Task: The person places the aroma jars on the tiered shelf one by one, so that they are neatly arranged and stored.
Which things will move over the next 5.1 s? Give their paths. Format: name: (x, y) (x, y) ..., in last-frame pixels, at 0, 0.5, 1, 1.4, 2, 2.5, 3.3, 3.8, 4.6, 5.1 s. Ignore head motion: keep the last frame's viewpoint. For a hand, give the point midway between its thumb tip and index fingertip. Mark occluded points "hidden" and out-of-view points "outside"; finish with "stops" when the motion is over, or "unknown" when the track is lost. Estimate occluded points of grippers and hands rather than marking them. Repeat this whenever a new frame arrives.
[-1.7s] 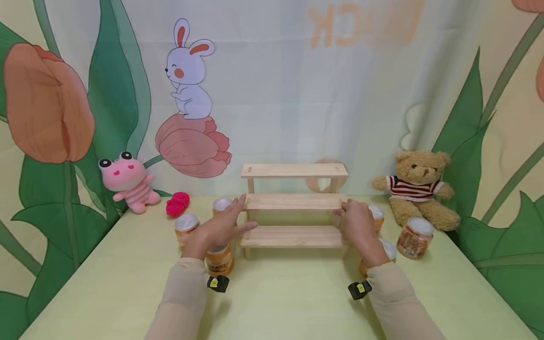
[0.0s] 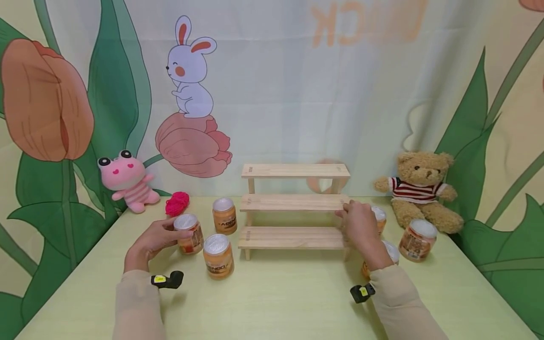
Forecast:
orange aroma jar with white lid: (189, 234) (187, 224) (205, 199) (229, 200) (263, 179) (266, 163) (269, 156) stops
left hand: (198, 220) (196, 210) (212, 189) (236, 190) (269, 170) (273, 155) (274, 146) (273, 145) (249, 150) (230, 173)

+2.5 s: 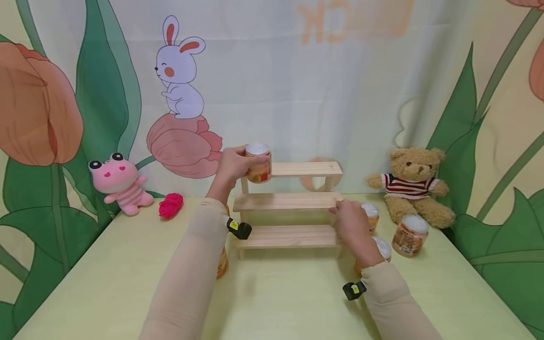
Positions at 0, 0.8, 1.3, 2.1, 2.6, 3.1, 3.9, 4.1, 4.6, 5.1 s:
left hand: (265, 155) (266, 146) (265, 144) (241, 150) (223, 173) (216, 193) (223, 204) stops

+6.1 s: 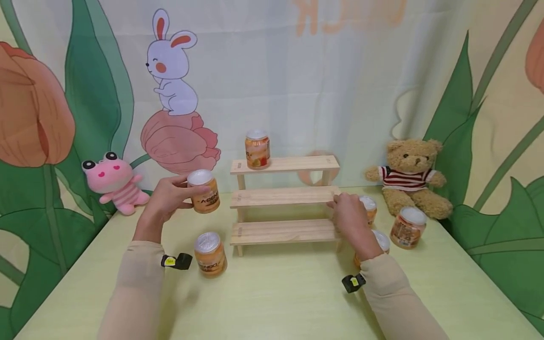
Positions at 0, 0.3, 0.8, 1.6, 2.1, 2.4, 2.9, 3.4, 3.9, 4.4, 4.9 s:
orange aroma jar with white lid: (204, 192) (219, 186) (252, 184) (288, 171) (302, 159) (303, 155) (305, 150) (307, 147) stops
left hand: (212, 179) (225, 177) (258, 174) (292, 162) (303, 148) (304, 145) (305, 140) (310, 138) (310, 138) (303, 139) (294, 146)

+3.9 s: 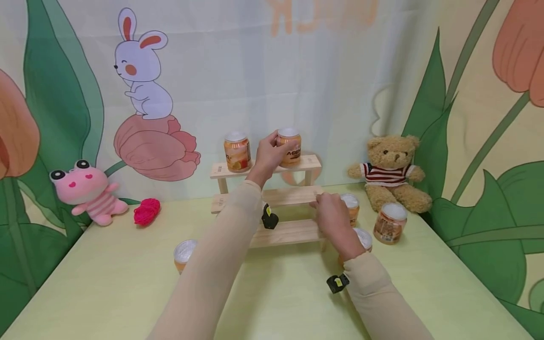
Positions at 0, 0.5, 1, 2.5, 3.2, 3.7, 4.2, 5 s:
orange aroma jar with white lid: (184, 257) (184, 257) (184, 257) (191, 262) (192, 261) (191, 239) (207, 217) (235, 188)
left hand: (290, 138) (283, 140) (273, 147) (200, 242) (199, 247) (197, 227) (209, 204) (238, 177)

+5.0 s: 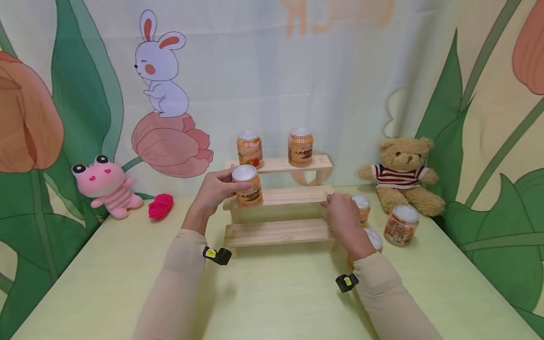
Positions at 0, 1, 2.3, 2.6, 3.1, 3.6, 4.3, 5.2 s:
left hand: (250, 176) (257, 173) (231, 186) (238, 192) stops
right hand: (318, 200) (318, 200) (319, 200) (318, 201) (319, 201) (328, 192) (388, 199) (393, 214)

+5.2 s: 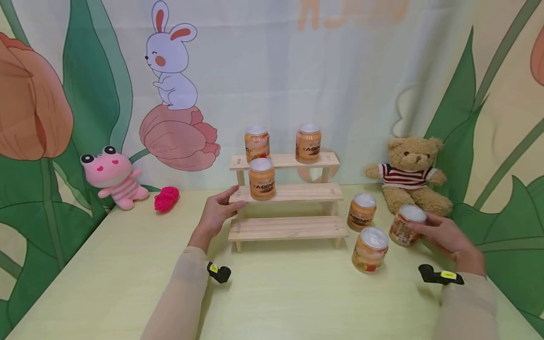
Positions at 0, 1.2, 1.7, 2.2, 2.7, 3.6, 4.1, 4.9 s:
orange aroma jar with white lid: (407, 225) (395, 189) (339, 186) (321, 183) (314, 179) stops
right hand: (399, 214) (389, 177) (335, 173) (318, 170) (310, 168) (313, 171) (338, 164) (368, 199)

